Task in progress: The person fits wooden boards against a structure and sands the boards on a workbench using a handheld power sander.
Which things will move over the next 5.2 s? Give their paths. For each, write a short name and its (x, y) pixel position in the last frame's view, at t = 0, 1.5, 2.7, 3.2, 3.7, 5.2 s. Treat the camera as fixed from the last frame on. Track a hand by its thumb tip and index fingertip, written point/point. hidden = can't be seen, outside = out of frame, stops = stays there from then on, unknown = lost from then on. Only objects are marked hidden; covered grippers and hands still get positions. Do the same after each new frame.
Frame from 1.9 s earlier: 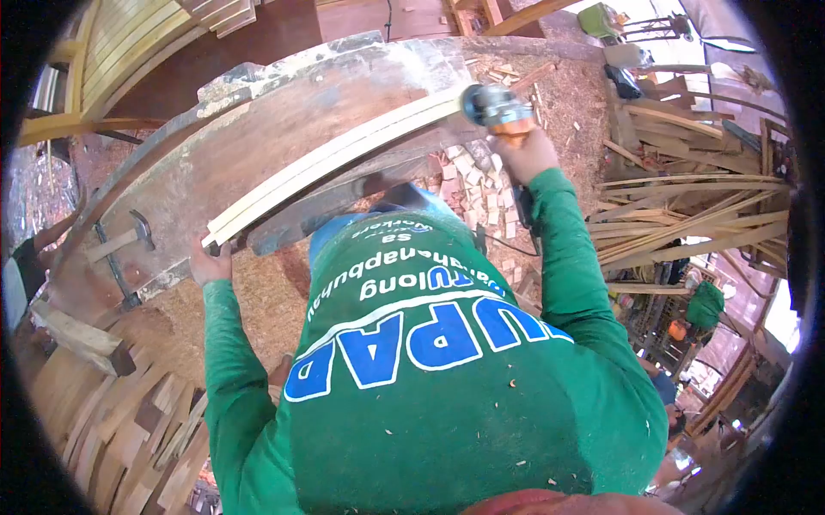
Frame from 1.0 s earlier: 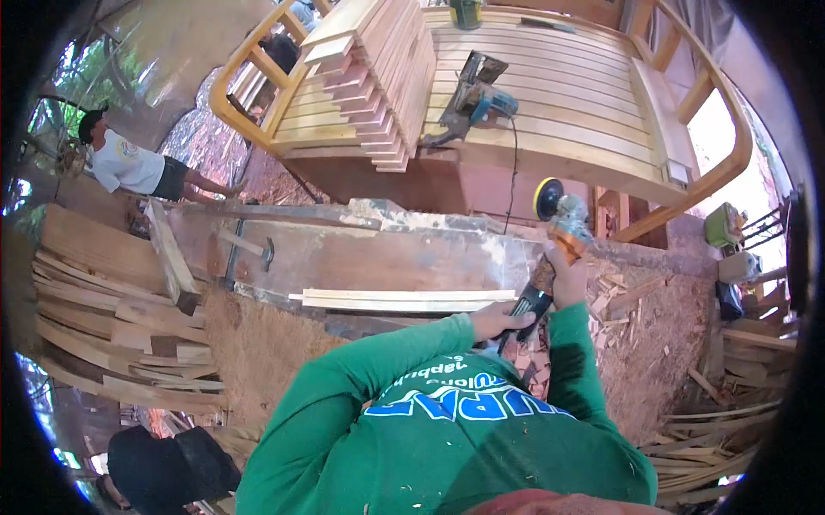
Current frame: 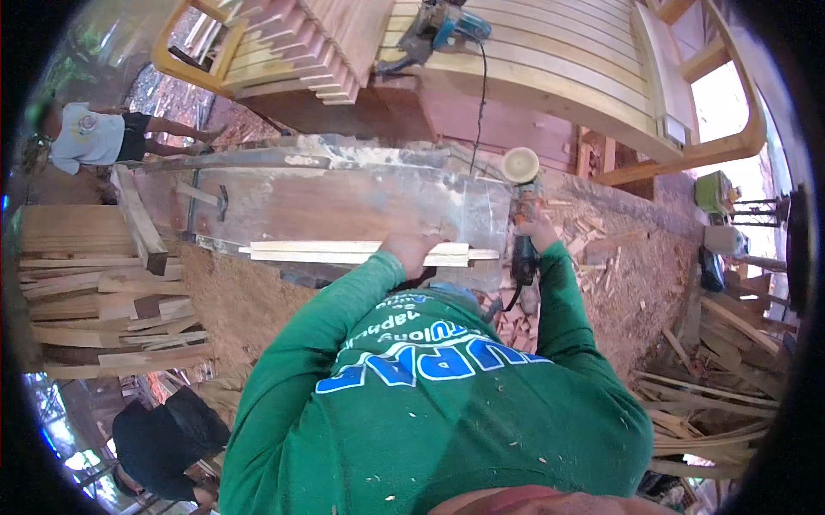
orange and black power sander: (525, 216) (466, 227) (460, 219) stops
pale wooden boards with tenon ends: (363, 254) (323, 263) (358, 315) (511, 333) (604, 363) (677, 69)
left hand: (434, 270)/(442, 240) (312, 276)/(307, 250) (248, 285)/(261, 267) (420, 279)/(442, 236) (601, 285)/(601, 279) (679, 106)/(660, 84)
right hand: (518, 227)/(514, 214) (459, 269)/(465, 270) (463, 363)/(468, 353) (553, 396)/(560, 387) (581, 444)/(582, 437) (690, 148)/(683, 152)

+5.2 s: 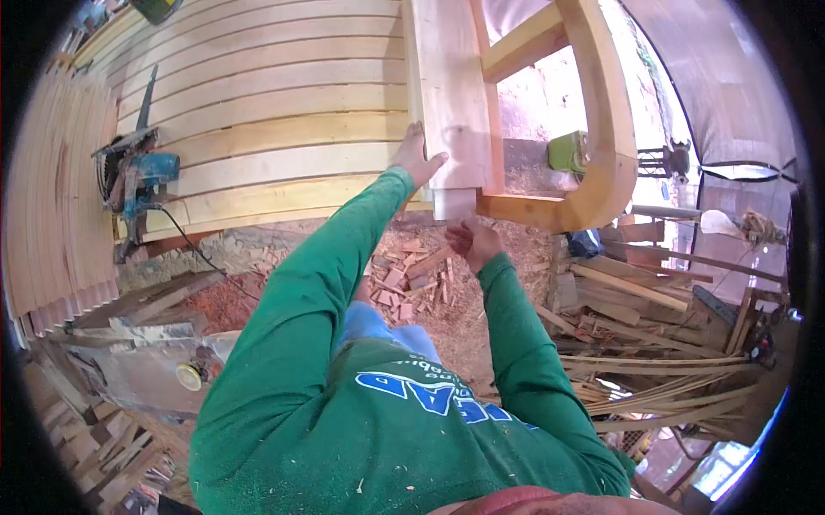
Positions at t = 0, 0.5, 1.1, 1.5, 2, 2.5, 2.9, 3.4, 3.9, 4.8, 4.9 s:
left hand: (445, 156)/(417, 122) (442, 133)/(421, 129) (431, 192)/(420, 169) (422, 171)/(420, 171) (424, 174)/(422, 168) (421, 184)/(419, 179) (394, 255)/(390, 245) (351, 362)/(349, 365) (325, 369)/(326, 366) (317, 377)/(318, 375) (291, 383)/(291, 381)
right hand: (468, 215)/(456, 221) (461, 195)/(456, 195) (460, 190)/(455, 191) (458, 194)/(458, 193) (465, 186)/(461, 185) (458, 184)/(450, 192) (476, 268)/(486, 267) (402, 247)/(408, 241) (372, 283)/(371, 268) (259, 366)/(249, 359) (261, 369)/(251, 367)

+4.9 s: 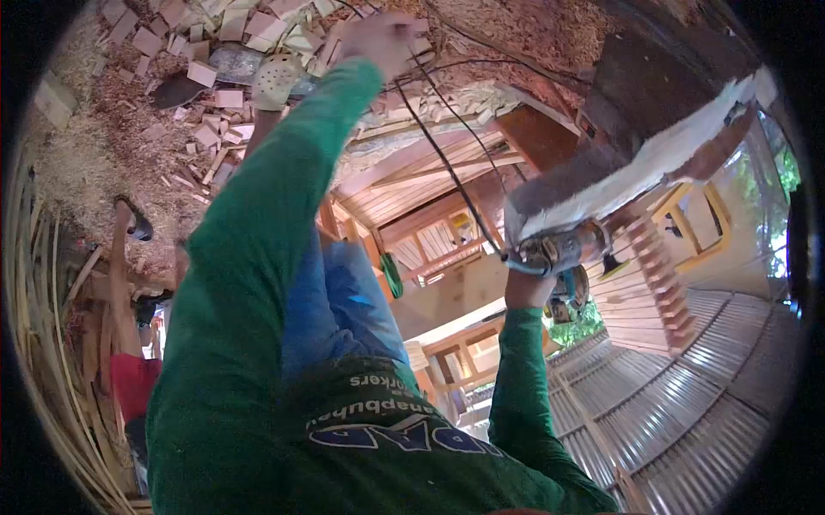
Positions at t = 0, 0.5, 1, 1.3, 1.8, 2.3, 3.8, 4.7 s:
left hand: (414, 32)/(409, 24) (570, 75)/(564, 67) (587, 79)/(578, 81) (593, 87)/(585, 87) (576, 88)/(578, 79) (581, 112)/(574, 99) (590, 115)/(592, 89) (284, 154)/(274, 153)
right hand: (510, 248)/(524, 242) (542, 273)/(538, 255) (541, 295)/(534, 280) (535, 296)/(526, 281) (510, 259)/(530, 248) (510, 254)/(515, 251) (507, 256)/(514, 244) (500, 300)/(496, 284)

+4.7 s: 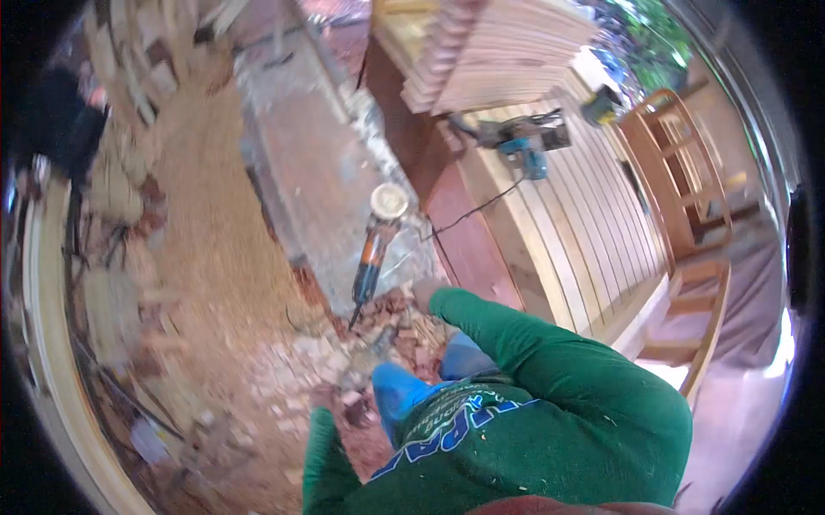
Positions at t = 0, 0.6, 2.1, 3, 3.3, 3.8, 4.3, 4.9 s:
pale wooden boards with tenon ends: hidden outside (536, 112) (316, 217) (289, 190) (283, 154) (294, 174) (298, 189)
left hand: (331, 384)/(335, 386) (413, 163)/(402, 164) (494, 238)/(451, 226) (333, 482)/(326, 481) (236, 402)/(231, 403) (193, 223)/(192, 221) (279, 110)/(285, 107) (281, 102)/(279, 105)
right hand: (409, 307)/(416, 299) (516, 344)/(513, 339) (560, 81)/(537, 73) (319, 213)/(329, 195) (278, 197)/(299, 181) (273, 148)/(293, 141) (274, 157)/(295, 156) (342, 268)/(356, 273)

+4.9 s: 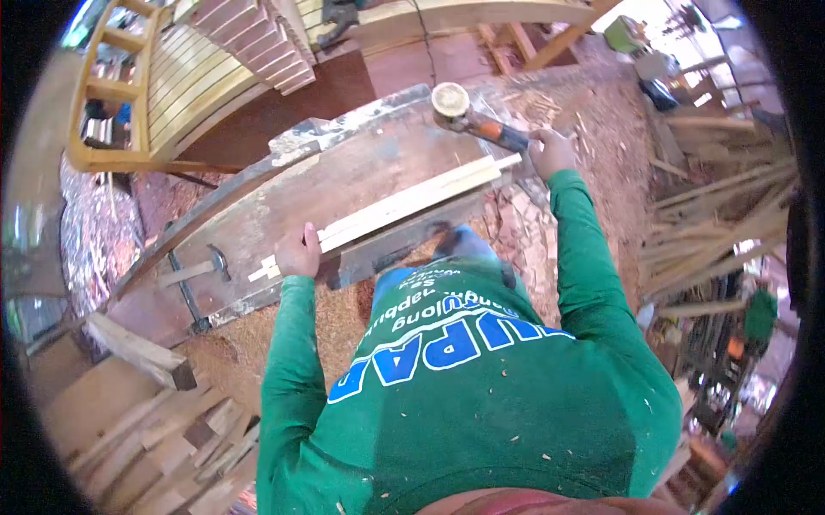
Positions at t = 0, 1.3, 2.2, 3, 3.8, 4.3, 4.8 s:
orange and black power sander: (487, 129) (542, 220) (481, 216) (481, 205) (356, 250) (310, 268) (369, 248)
pale wooden boards with tenon ends: (389, 214) (377, 205) (377, 205) (394, 213) (411, 201) (409, 196) (412, 207)
left hand: (310, 227)/(309, 233) (493, 293)/(499, 231) (373, 271)/(372, 232) (272, 276)/(267, 264) (272, 274)/(267, 265) stops
right hand: (531, 145)/(533, 135) (554, 216)/(570, 198) (441, 248)/(449, 218) (448, 228)/(467, 207) (322, 285)/(334, 256) (284, 302)/(293, 273) (333, 281)/(354, 248)

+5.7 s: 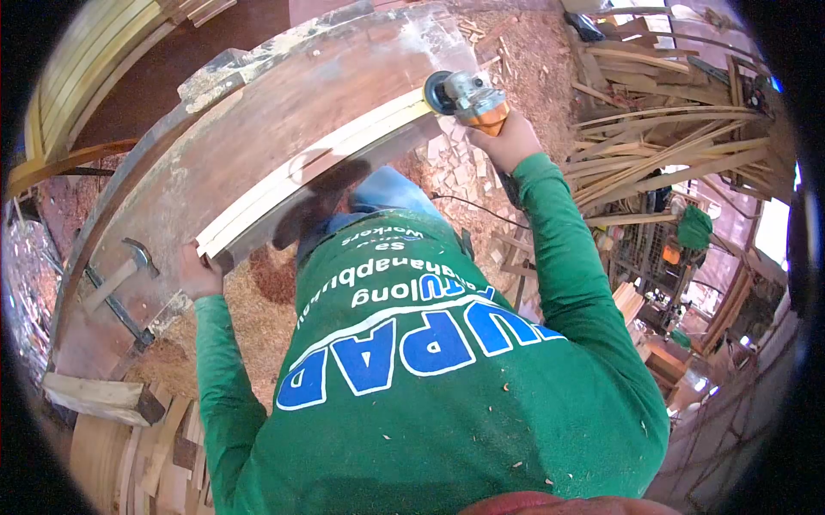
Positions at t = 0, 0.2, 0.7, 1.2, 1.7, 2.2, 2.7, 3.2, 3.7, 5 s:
orange and black power sander: (489, 120) (508, 112) (347, 182) (246, 250) (319, 207) (495, 120) (433, 143) (258, 237) (273, 239) (422, 148)
pale wooden boards with tenon ends: (316, 161) (324, 155) (310, 165) (292, 180) (313, 158) (318, 155) (319, 157) (298, 172) (310, 162) (322, 150)
right hand: (471, 133)/(486, 117) (488, 125)/(496, 111) (337, 211)/(346, 172) (249, 279)/(256, 234) (315, 240)/(330, 194) (478, 138)/(489, 115) (418, 172)/(420, 138) (263, 267)/(270, 224) (276, 266)/(290, 222) (424, 174)/(433, 151)

